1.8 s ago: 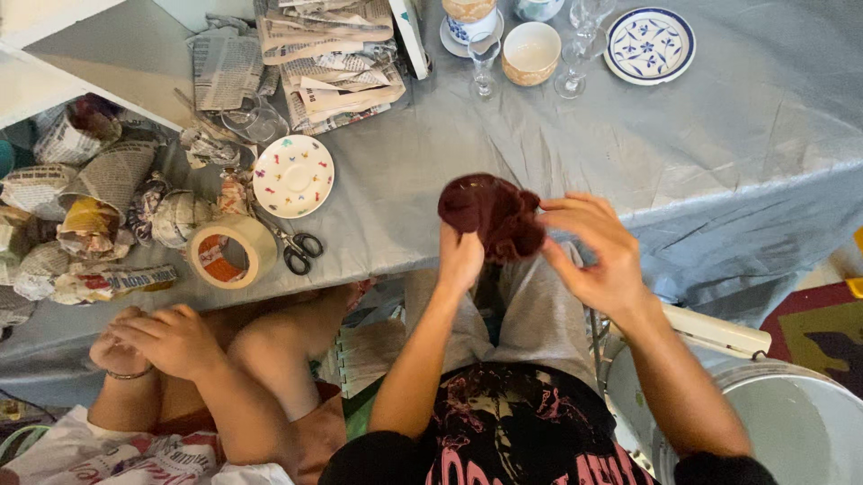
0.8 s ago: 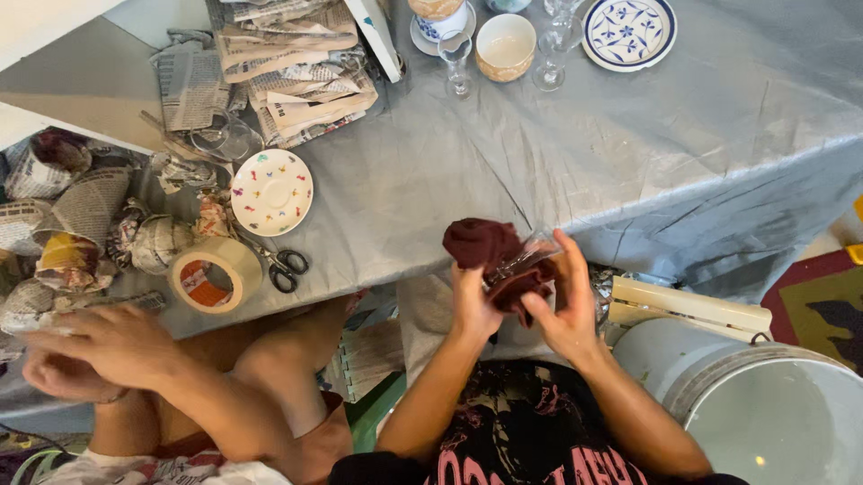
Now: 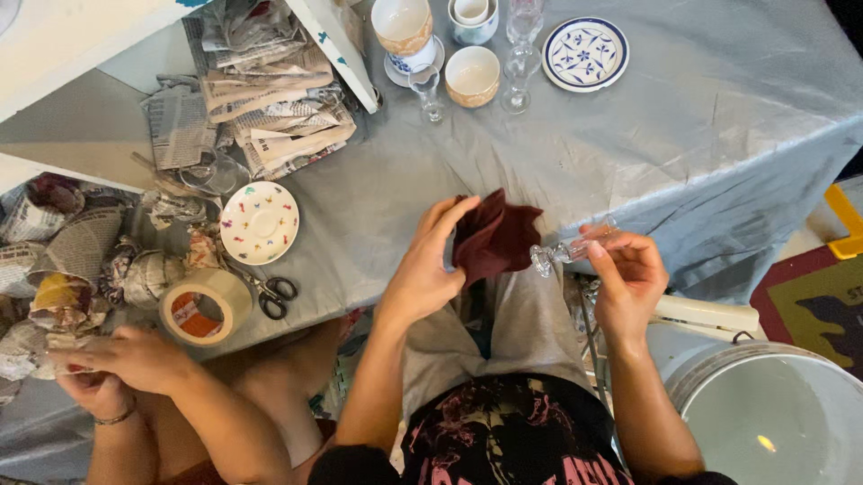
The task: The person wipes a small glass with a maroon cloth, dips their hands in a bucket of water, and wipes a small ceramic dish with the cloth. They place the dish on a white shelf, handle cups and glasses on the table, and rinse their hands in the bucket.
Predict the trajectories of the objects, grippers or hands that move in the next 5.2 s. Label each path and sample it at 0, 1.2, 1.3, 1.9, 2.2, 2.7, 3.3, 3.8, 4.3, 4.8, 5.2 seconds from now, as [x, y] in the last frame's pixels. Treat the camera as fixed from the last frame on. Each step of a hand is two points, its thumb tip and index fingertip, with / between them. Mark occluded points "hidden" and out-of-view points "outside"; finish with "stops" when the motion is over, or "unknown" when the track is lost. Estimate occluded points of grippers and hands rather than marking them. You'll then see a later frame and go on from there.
small clear stemmed glass: [572, 249] [509, 267] [512, 269] [511, 267] [502, 255] [463, 246] [485, 252] [524, 264] [515, 273] [483, 280] [488, 259]
maroon cloth: [494, 236] [495, 276] [490, 281] [495, 285] [493, 284] [496, 289] [505, 278] [501, 275] [495, 275] [497, 288] [491, 282]
left hand: [472, 267]/[476, 200] [489, 271]/[495, 239] [492, 270]/[498, 235] [513, 291]/[497, 219] [502, 270]/[471, 205] [485, 279]/[408, 229] [497, 287]/[431, 221] [518, 301]/[444, 234] [483, 285]/[477, 271] [449, 265]/[469, 264] [446, 257]/[452, 256]
right hand: [594, 247]/[609, 245] [516, 287]/[533, 281] [518, 289]/[535, 283] [519, 280]/[530, 269] [501, 262]/[516, 255] [510, 296]/[514, 262] [534, 291]/[539, 272] [516, 285]/[535, 221] [488, 291]/[518, 225] [512, 317]/[549, 273] [520, 316]/[565, 289]

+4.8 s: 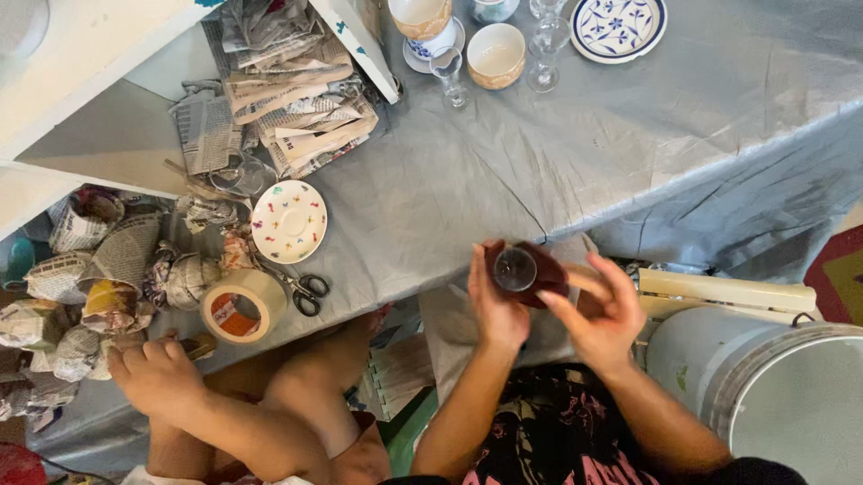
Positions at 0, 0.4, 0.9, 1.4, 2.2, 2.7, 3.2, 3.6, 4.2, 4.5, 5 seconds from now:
small clear stemmed glass: [514, 268] [518, 246] [539, 282] [513, 274] [531, 284] [549, 279] [541, 274] [536, 280] [542, 285] [543, 297] [541, 294]
maroon cloth: [529, 275] [523, 270] [493, 287] [481, 281] [517, 289] [527, 288] [527, 280] [524, 289] [528, 292] [529, 300] [527, 300]
left hand: [478, 254]/[498, 252] [474, 246]/[480, 244] [485, 266]/[486, 261] [463, 259]/[457, 247] [470, 257]/[481, 261] [491, 254]/[498, 258] [480, 247]/[498, 255] [477, 256]/[488, 260] [482, 259]/[495, 263] stops
right hand: [546, 304]/[585, 257] [555, 303]/[605, 273] [517, 300]/[527, 270] [553, 287]/[553, 275] [550, 295]/[549, 280] [551, 284]/[580, 275] [553, 297]/[554, 274] [569, 289]/[566, 264] [564, 296]/[579, 274] [564, 310]/[569, 276] [555, 295]/[578, 274]

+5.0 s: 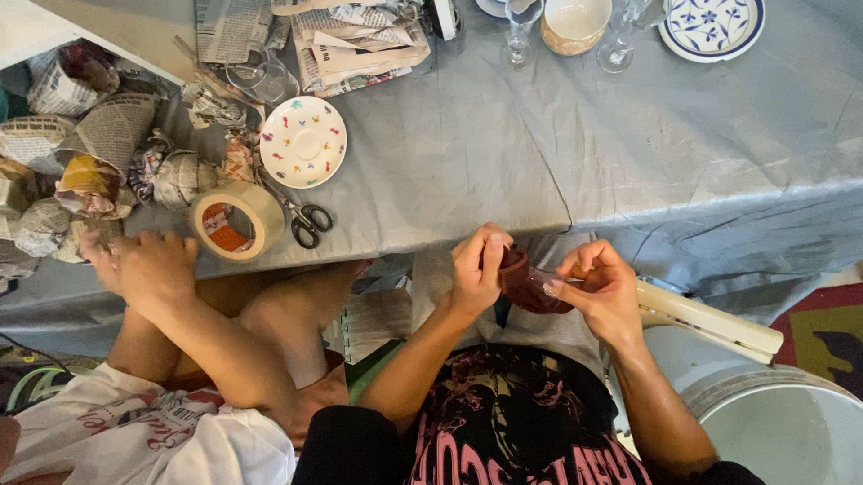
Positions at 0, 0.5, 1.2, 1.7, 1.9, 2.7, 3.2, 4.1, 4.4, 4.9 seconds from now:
small clear stemmed glass: [539, 280] [524, 253] [545, 249] [531, 252] [530, 241] [526, 246] [529, 217] [565, 257] [552, 238] [505, 194]
maroon cloth: [526, 283] [510, 253] [530, 236] [512, 228] [510, 225] [510, 242] [515, 231] [525, 264] [495, 244] [490, 233]
left hand: [495, 235]/[505, 244] [467, 214]/[485, 223] [569, 213]/[554, 183] [505, 191]/[506, 175] [479, 180]/[489, 163] [479, 211]/[513, 189] [525, 206]/[533, 191] [555, 272]/[550, 249] [505, 249]/[503, 226] [485, 210]/[487, 200]
right hand: [551, 284]/[580, 269] [542, 288]/[547, 250] [546, 258]/[520, 240] [524, 280]/[539, 261] [540, 286]/[548, 274] [529, 254]/[522, 240] [540, 252]/[542, 228] [553, 271]/[556, 235] [554, 260]/[558, 231] [529, 217]/[534, 195]

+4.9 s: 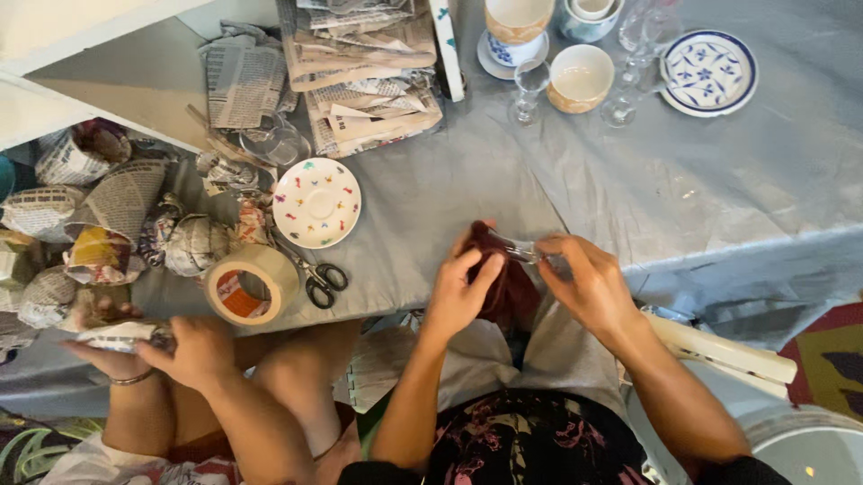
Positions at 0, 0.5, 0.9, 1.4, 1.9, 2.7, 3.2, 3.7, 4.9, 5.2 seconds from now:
small clear stemmed glass: [523, 251] [478, 151] [486, 114] [476, 117] stops
maroon cloth: [503, 280] [480, 272] [486, 274] [512, 299] [610, 296] [554, 248] [551, 225] [556, 227] [510, 233] [510, 233]
left hand: [497, 258]/[498, 248] [485, 248]/[470, 236] [496, 248]/[479, 246] [501, 288]/[519, 268] [477, 284]/[488, 263] [450, 296]/[457, 285] [551, 270]/[551, 249] [639, 258]/[635, 247] [717, 446]/[728, 443] [679, 394]/[699, 397]
right hand: [541, 263]/[545, 242] [496, 177]/[505, 152] [474, 143]/[500, 124] [535, 280]/[531, 262] [726, 233]/[738, 227] [693, 262]/[682, 266] [619, 209]/[645, 175] [656, 163]/[671, 140] outside/[730, 482] [665, 476]/[661, 448]

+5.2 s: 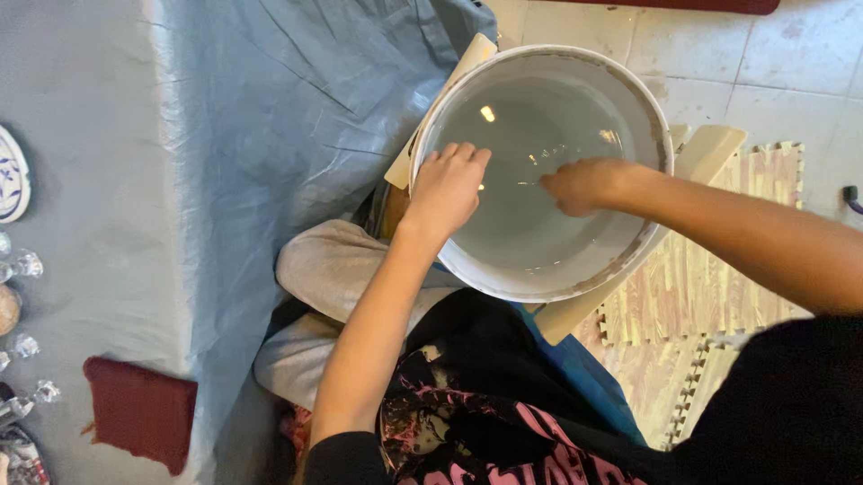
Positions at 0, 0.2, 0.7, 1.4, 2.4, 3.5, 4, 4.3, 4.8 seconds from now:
left hand: [467, 184]/[476, 164] [473, 190]/[481, 175] [501, 169]/[513, 159] [502, 166]/[512, 159] [503, 164]/[510, 158] [512, 163]/[515, 157] [500, 164]/[512, 138] [498, 174]/[500, 146] [497, 157]/[500, 160]
right hand: [568, 205]/[550, 188] [545, 206]/[535, 201] [530, 162]/[538, 139] [530, 167]/[545, 158] [529, 167]/[542, 160] [534, 159]/[539, 144] [530, 155]/[522, 148] [536, 155]/[523, 141] [540, 171]/[517, 159]

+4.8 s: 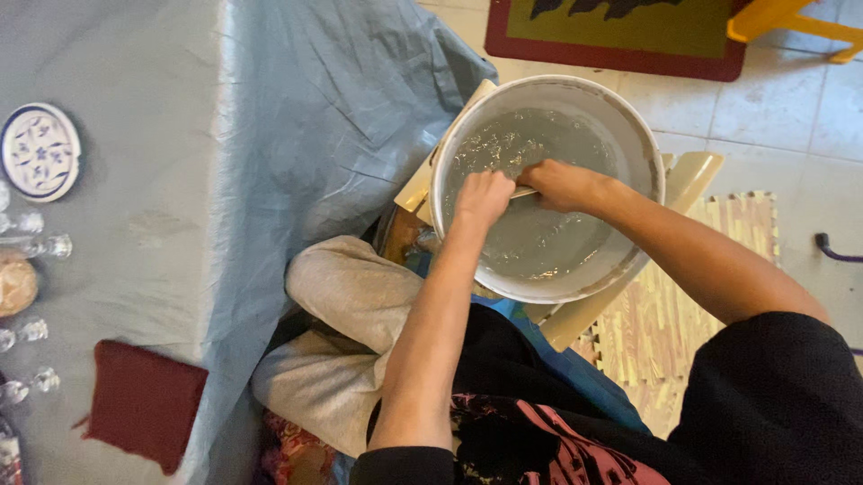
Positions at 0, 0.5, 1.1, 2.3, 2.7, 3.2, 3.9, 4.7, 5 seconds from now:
small pale dish: [522, 190] [517, 194] [513, 192] [518, 200] [508, 194] [504, 188] [496, 195] [502, 203] [499, 197]
left hand: [500, 188]/[502, 191] [494, 194]/[500, 191] [486, 208]/[491, 195] [502, 194]/[505, 190] [505, 170]/[511, 174] [500, 178]/[497, 185] [494, 191]/[489, 188] stops
right hand: [540, 201]/[519, 190] [532, 205]/[514, 195] [531, 199]/[510, 189] [515, 183]/[505, 177] [503, 219]/[492, 190] [514, 220]/[515, 204] [493, 239]/[485, 213] [512, 239]/[510, 224] [500, 232]/[498, 222]

